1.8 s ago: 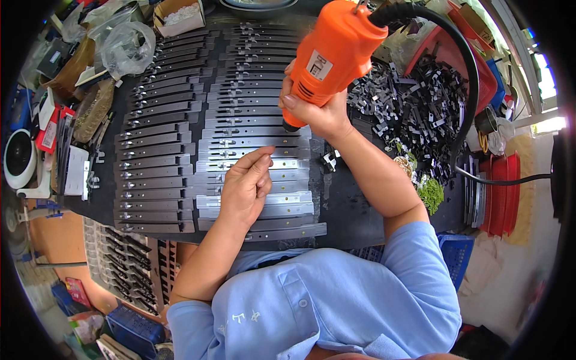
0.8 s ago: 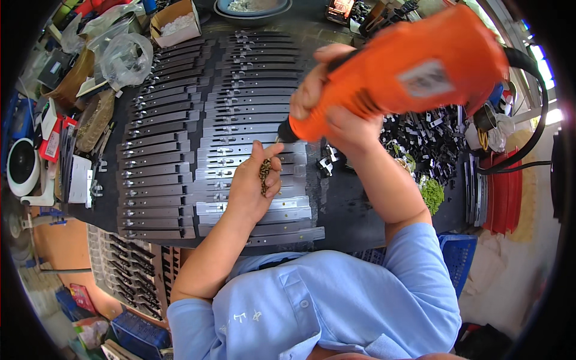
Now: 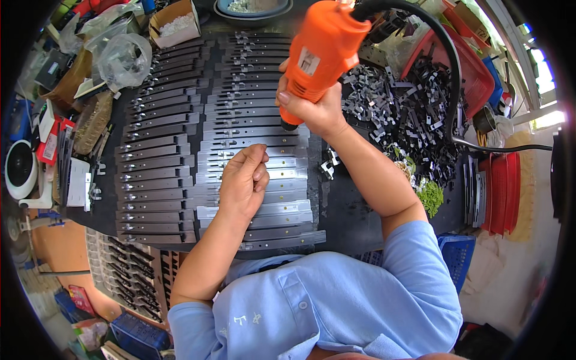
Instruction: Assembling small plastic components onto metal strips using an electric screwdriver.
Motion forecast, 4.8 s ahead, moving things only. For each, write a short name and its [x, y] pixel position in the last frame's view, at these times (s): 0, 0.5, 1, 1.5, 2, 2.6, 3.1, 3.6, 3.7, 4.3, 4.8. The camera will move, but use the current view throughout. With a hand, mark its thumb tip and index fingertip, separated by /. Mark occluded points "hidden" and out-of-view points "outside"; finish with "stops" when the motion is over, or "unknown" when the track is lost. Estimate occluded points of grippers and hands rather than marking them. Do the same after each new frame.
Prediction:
orange electric screwdriver: [320, 56] [401, 66] [322, 44] [364, 45] [398, 52] [351, 28] [319, 35] [376, 25] [371, 27] [396, 40] [314, 27]
handful of small brass screws: [267, 174] [268, 171] [263, 165] [259, 159] [271, 161] [260, 160] hidden hidden hidden [266, 144] [256, 149]
left hand: [257, 146]/[263, 151] [264, 143]/[278, 149] [262, 148]/[266, 148] [254, 135]/[266, 143] [268, 130]/[279, 144] [257, 130]/[274, 130] [258, 133]/[261, 136] [258, 123]/[264, 135] [260, 122]/[268, 136] [264, 117]/[272, 135] [258, 125]/[263, 124]
right hand: [280, 98]/[283, 69] [343, 108]/[319, 38] [286, 81]/[289, 59] [310, 74]/[310, 29] [342, 84]/[327, 25] [307, 62]/[308, 31] [283, 70]/[287, 50] [327, 50]/[316, 12] [326, 54]/[314, 14] [359, 68]/[327, 9] [280, 60]/[286, 42]

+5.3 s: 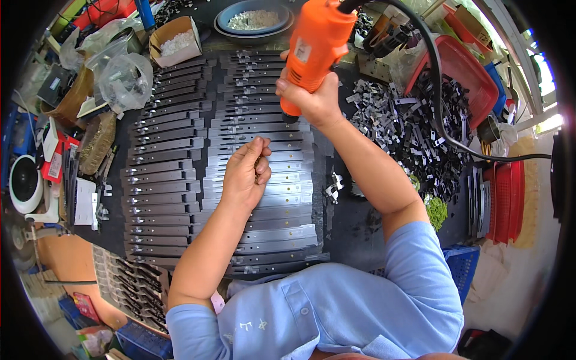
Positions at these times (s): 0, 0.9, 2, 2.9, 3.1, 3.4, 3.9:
orange electric screwdriver: [315, 49] [328, 40] [385, 46] [316, 41] [313, 41] [366, 32] hidden
left hand: [259, 140]/[266, 145] [266, 142]/[272, 134] [271, 129]/[277, 141] [269, 128]/[271, 131] [273, 128]/[273, 128] [264, 118]/[269, 124] [272, 115]/[280, 128]
right hand: [279, 86]/[284, 61] [291, 73]/[295, 50] [347, 66]/[333, 29] [288, 67]/[294, 50] [285, 67]/[291, 51] [322, 53]/[319, 19] unknown

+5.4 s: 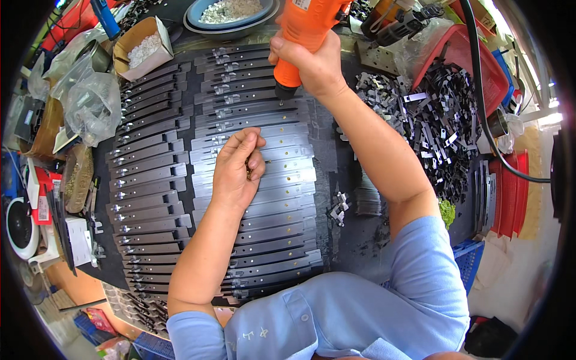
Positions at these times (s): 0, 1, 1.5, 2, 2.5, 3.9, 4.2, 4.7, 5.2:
orange electric screwdriver: [306, 22] [369, 14] [405, 27] [311, 10] [316, 8] [290, 7] [292, 2] [326, 2] outside
handful of small brass screws: [248, 167] [262, 146] [266, 148] hidden hidden hidden hidden [256, 135] [248, 137]
left hand: [249, 134]/[256, 132] [262, 113]/[272, 122] [268, 114]/[278, 123] [258, 114]/[262, 116] [264, 120]/[263, 119] [253, 113]/[257, 108] [256, 113]/[256, 110] [252, 109]/[263, 114] [245, 109]/[257, 106]
right hand: [274, 43]/[278, 27] [337, 24]/outside [348, 46]/[335, 4] [283, 27]/[289, 14] [283, 35]/[290, 21] [263, 19]/[272, 11] [263, 18]/[271, 8] [296, 6]/outside [297, 4]/outside

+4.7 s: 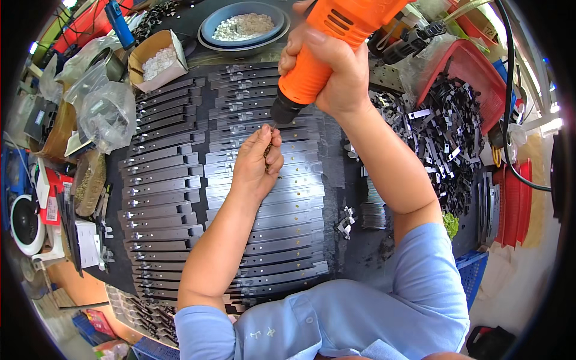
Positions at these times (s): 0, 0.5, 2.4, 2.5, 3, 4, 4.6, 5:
orange electric screwdriver: [335, 31] [336, 22] [342, 14] [345, 13] [373, 22] [381, 19] [341, 7] [310, 10]
handful of small brass screws: [267, 152] [260, 153] [267, 130] [267, 130] [270, 126] [269, 132] stops
left hand: [264, 127]/[275, 132] [257, 127]/[268, 124] [265, 104]/[275, 105] [265, 105]/[275, 107] [264, 104]/[276, 108] [263, 106]/[280, 109] [263, 107]/[278, 104] [266, 106]/[271, 106]
right hand: [308, 37]/[296, 12] [308, 31]/[304, 10] [306, 20]/outside [308, 22]/outside [305, 49]/[307, 3] [332, 33]/outside [305, 23]/[307, 2] [286, 18]/[294, 16]

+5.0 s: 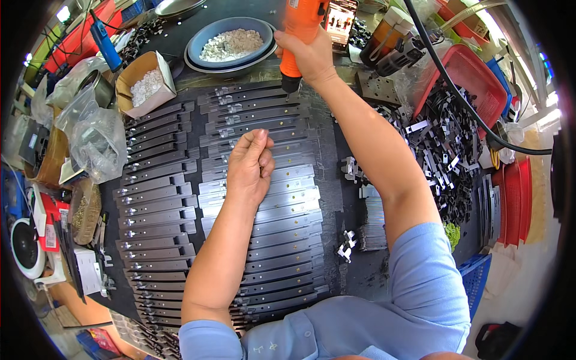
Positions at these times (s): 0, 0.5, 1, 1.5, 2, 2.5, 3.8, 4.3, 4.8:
orange electric screwdriver: [301, 25] [311, 22] [318, 28] [292, 15] [287, 17] [304, 17] [298, 19] [309, 21] [280, 12]
left hand: [259, 133]/[264, 132] [252, 127]/[263, 136] [247, 128]/[262, 142] [258, 137]/[265, 131] [260, 133]/[266, 135] [265, 136]/[264, 134] [250, 131]/[261, 137] [246, 129]/[262, 134] [253, 132]/[256, 134]
right hand: [276, 36]/[284, 33] [278, 39]/[286, 27] [287, 38]/[280, 14] [266, 28]/[275, 24] [261, 33]/[270, 27] [277, 32]/[287, 28] [266, 34]/[265, 14] [273, 39]/[270, 18] [258, 21]/[267, 18]

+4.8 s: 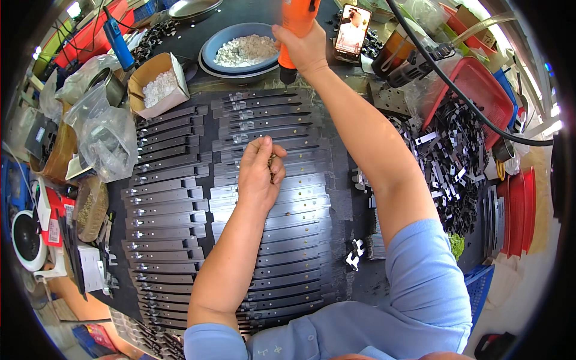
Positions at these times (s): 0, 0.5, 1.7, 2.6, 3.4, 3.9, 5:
orange electric screwdriver: [297, 20] [292, 20] outside outside outside outside outside
handful of small brass screws: [271, 162] hidden hidden [216, 351] [215, 347] [212, 350] hidden
left hand: [267, 138]/[270, 140] [274, 138]/[277, 140] [190, 330]/[205, 331] [198, 345]/[203, 338] [196, 339]/[206, 337] [191, 341]/[201, 339] [187, 332]/[199, 332]
right hand: [275, 28]/[283, 26] [269, 31]/[279, 24] outside outside outside outside outside

